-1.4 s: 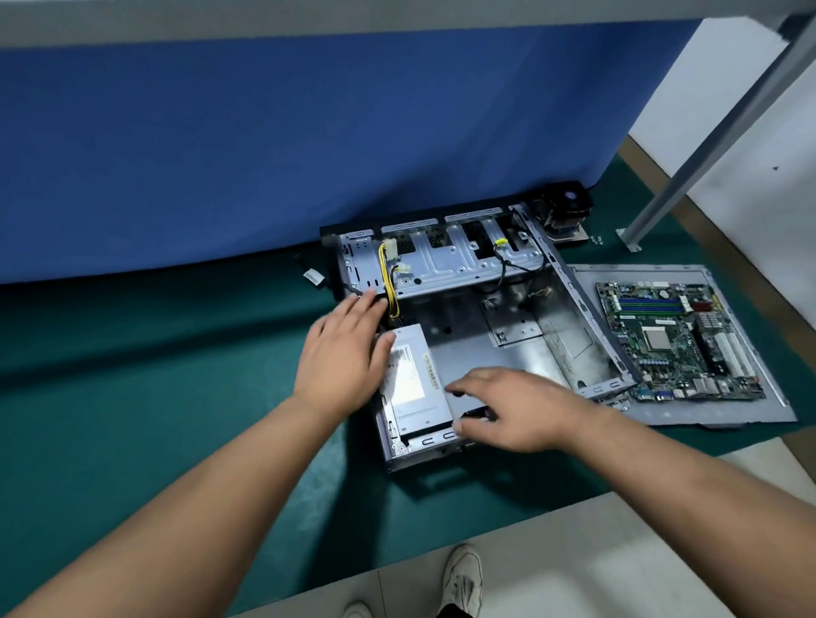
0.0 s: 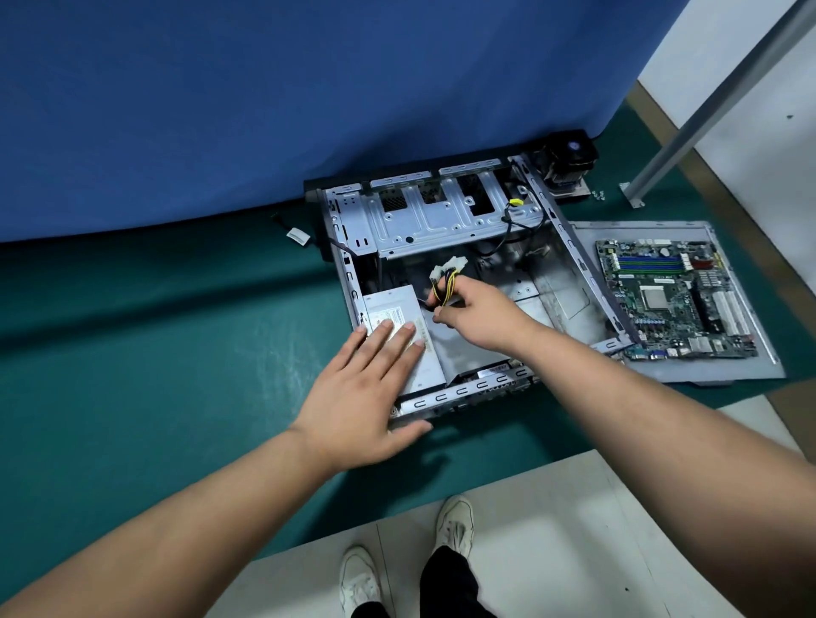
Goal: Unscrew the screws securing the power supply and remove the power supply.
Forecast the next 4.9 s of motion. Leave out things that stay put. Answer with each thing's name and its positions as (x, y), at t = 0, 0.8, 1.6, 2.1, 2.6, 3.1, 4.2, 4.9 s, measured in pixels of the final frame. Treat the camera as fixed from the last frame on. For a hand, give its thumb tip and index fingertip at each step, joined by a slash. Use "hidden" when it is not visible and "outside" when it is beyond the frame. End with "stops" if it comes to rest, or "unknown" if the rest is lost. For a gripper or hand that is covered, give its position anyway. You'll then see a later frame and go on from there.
gray power supply with yellow cables: (403, 338) (403, 338) (407, 342) (405, 341) (402, 325) (448, 302) (561, 222) (749, 270)
left hand: (421, 411)/(411, 341) (427, 411)/(412, 333) (371, 306)/(355, 269) (368, 306)/(357, 269) (364, 312)/(354, 283) (375, 316)/(370, 284) (528, 221)/(480, 199) (717, 260)/(662, 258)
right hand: (436, 309)/(431, 306) (417, 346)/(424, 310) (420, 391)/(397, 300) (420, 392)/(391, 304) (416, 370)/(388, 284) (454, 351)/(454, 253) (602, 215)/(602, 179) (759, 275)/(760, 271)

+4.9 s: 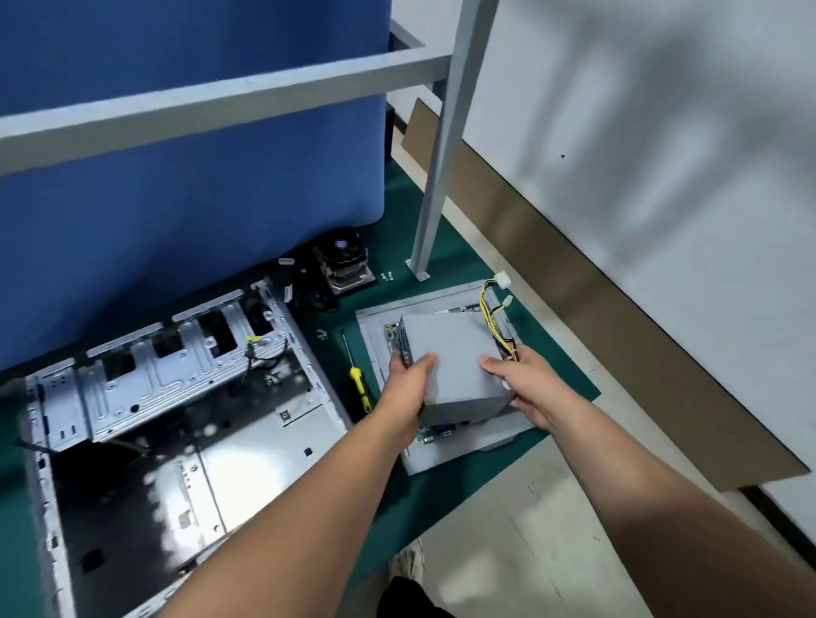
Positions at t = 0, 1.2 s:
left hand: (435, 356)/(409, 352) (433, 392)/(410, 351)

